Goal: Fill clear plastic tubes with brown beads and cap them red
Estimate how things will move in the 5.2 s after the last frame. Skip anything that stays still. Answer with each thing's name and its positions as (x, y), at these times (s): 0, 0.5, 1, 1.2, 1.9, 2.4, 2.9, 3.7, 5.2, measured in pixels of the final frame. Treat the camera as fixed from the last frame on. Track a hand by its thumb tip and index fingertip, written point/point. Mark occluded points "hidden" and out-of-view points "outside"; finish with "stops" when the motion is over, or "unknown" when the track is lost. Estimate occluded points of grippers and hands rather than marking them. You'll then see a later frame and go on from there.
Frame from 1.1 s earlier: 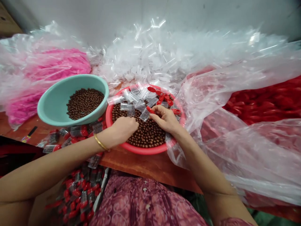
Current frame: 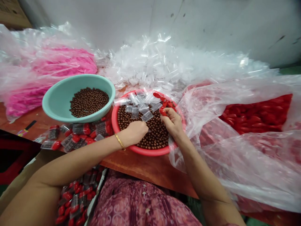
clear plastic tube: (150, 121) (150, 121) (145, 122) (144, 125) (144, 122) (144, 125) stops
red flip cap: (163, 111) (165, 112) (156, 114) (152, 119) (157, 115) (146, 112) (147, 120) (144, 116) (147, 119)
left hand: (144, 129)/(143, 133) (151, 127)/(152, 122) (149, 127)/(147, 125) (148, 128)/(148, 126) (149, 127)/(146, 125) (148, 128)/(149, 125) (146, 127)/(147, 126) (147, 127)/(146, 129) (145, 133)/(145, 129)
right hand: (162, 117)/(162, 115) (166, 113)/(162, 113) (152, 121)/(150, 114) (147, 126)/(145, 121) (156, 118)/(155, 116) (143, 110)/(144, 118) (146, 112)/(137, 114) (145, 116)/(144, 121) (146, 120)/(141, 119)

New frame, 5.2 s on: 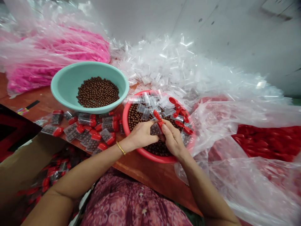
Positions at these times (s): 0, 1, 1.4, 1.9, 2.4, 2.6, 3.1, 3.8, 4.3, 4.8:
clear plastic tube: (155, 129) (154, 127) (152, 123) (153, 123) (129, 129) hidden hidden hidden hidden hidden
red flip cap: (160, 123) (160, 126) (157, 118) (156, 116) (132, 120) hidden hidden hidden hidden hidden
clear plastic tube: hidden hidden hidden hidden (157, 119) (157, 119) (157, 119) (165, 123) (172, 126) (164, 125)
red flip cap: (187, 130) (187, 130) (187, 130) (187, 130) (185, 129) (184, 128) (178, 128) (196, 128) (197, 125) (195, 124)
left hand: (156, 137)/(156, 132) (156, 135)/(154, 133) (158, 130)/(154, 125) (156, 121)/(158, 122) (131, 127)/(130, 113) unknown
right hand: (162, 125)/(153, 121) (162, 120)/(153, 109) (155, 123)/(153, 113) (148, 129)/(156, 111) (159, 126)/(167, 108) (178, 127)/(183, 123) (177, 128)/(175, 127) (190, 130)/(190, 132) (194, 131)/(193, 131) (193, 126)/(183, 124)

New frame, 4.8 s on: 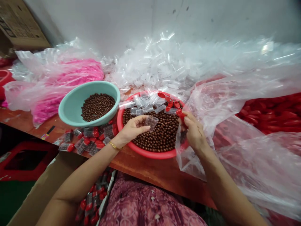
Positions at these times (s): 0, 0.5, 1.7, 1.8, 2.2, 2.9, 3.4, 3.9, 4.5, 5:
clear plastic tube: (151, 122) (148, 126) (146, 122) (144, 120) (144, 122) (146, 125) (144, 126) (144, 128) (145, 137) hidden
red flip cap: (181, 114) (157, 118) (156, 117) (155, 119) (160, 114) (154, 117) (146, 121) (147, 125) (149, 136) hidden
left hand: (153, 128)/(153, 119) (150, 128)/(151, 125) (150, 130)/(151, 121) (149, 128)/(150, 120) (149, 129)/(150, 120) (150, 131)/(151, 126) (151, 130)/(149, 126) (150, 135)/(147, 133) (145, 139)/(145, 139) (79, 166)/(83, 166)
right hand: (182, 116)/(173, 116) (151, 124)/(152, 123) (158, 117)/(161, 124) (157, 119)/(161, 127) (160, 120)/(159, 118) (156, 122)/(151, 117) (153, 128)/(145, 116) (151, 118)/(146, 122) (155, 106)/(140, 107) (164, 117)/(164, 110)

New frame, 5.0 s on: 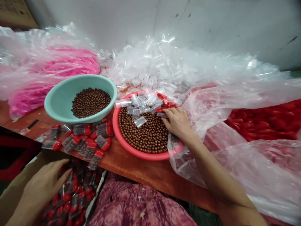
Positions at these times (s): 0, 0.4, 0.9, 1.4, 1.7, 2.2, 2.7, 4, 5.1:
clear plastic tube: hidden hidden hidden (152, 125) (151, 125) (148, 129) (147, 131) (147, 128) (149, 142)
red flip cap: hidden (165, 111) (164, 109) (167, 108) (175, 110) (156, 118) (157, 116) (152, 123) (156, 141)
left hand: (66, 166)/(71, 166) (140, 122)/(147, 125) (136, 127)/(133, 132) (152, 130)/(155, 129) (153, 130)/(155, 126) (152, 133)/(150, 130) (149, 131)/(147, 133) (153, 134)/(150, 132) (149, 148)/(147, 146)
right hand: (161, 118)/(161, 112) (172, 113)/(169, 110) (164, 114)/(163, 115) (166, 114)/(164, 112) (171, 111)/(169, 110) (158, 120)/(163, 119) (160, 118)/(155, 117) (157, 129)/(150, 119) (154, 113)/(141, 108)

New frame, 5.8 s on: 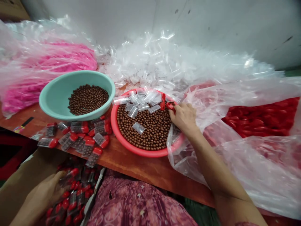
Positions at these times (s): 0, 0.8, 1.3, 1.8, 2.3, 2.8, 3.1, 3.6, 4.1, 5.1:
clear plastic tube: (139, 128) (147, 123) (152, 119) (142, 120) (139, 118) (138, 120) (139, 119) (140, 119) (141, 122) (140, 123)
red flip cap: (170, 106) (170, 104) (172, 103) (165, 106) (154, 118) (154, 121) (152, 124) (155, 119) (148, 115) (145, 118)
left hand: (64, 172)/(72, 174) (145, 127)/(144, 131) (154, 127)/(157, 121) (146, 127)/(147, 122) (144, 125)/(142, 118) (144, 125)/(142, 118) (146, 126)/(144, 119) (146, 125)/(145, 120) (147, 128)/(146, 125) (142, 129)/(140, 127)
right hand: (169, 109)/(173, 111) (168, 109)/(164, 115) (170, 108)/(165, 115) (167, 112)/(163, 111) (156, 122)/(157, 122) (155, 122)/(156, 123) (154, 124)/(157, 126) (156, 121)/(154, 118) (151, 119)/(144, 113) (148, 123)/(142, 114)

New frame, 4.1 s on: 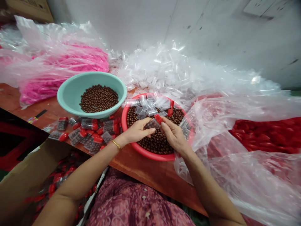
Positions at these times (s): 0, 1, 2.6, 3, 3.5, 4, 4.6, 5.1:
clear plastic tube: (152, 124) (150, 125) (77, 170) hidden hidden hidden hidden hidden
red flip cap: (159, 119) (156, 122) (83, 164) hidden hidden hidden hidden hidden
clear plastic tube: hidden hidden (141, 114) (140, 113) (147, 118) (154, 122) (154, 128) (153, 128)
red flip cap: (170, 110) (170, 110) hidden (167, 116) (178, 108) (182, 108) (166, 121) (168, 124)
left hand: (158, 131)/(156, 128) (152, 132)/(150, 130) (78, 166)/(79, 168) (135, 119)/(140, 120) (143, 125)/(140, 128) (162, 127)/(163, 123) (162, 134)/(159, 132) (161, 133)/(158, 132)
right hand: (162, 123)/(154, 117) (159, 126)/(153, 117) (169, 109)/(172, 111) (173, 113)/(169, 110) (177, 110)/(174, 109) (179, 111)/(176, 111) (163, 129)/(158, 126) (160, 128)/(162, 130)

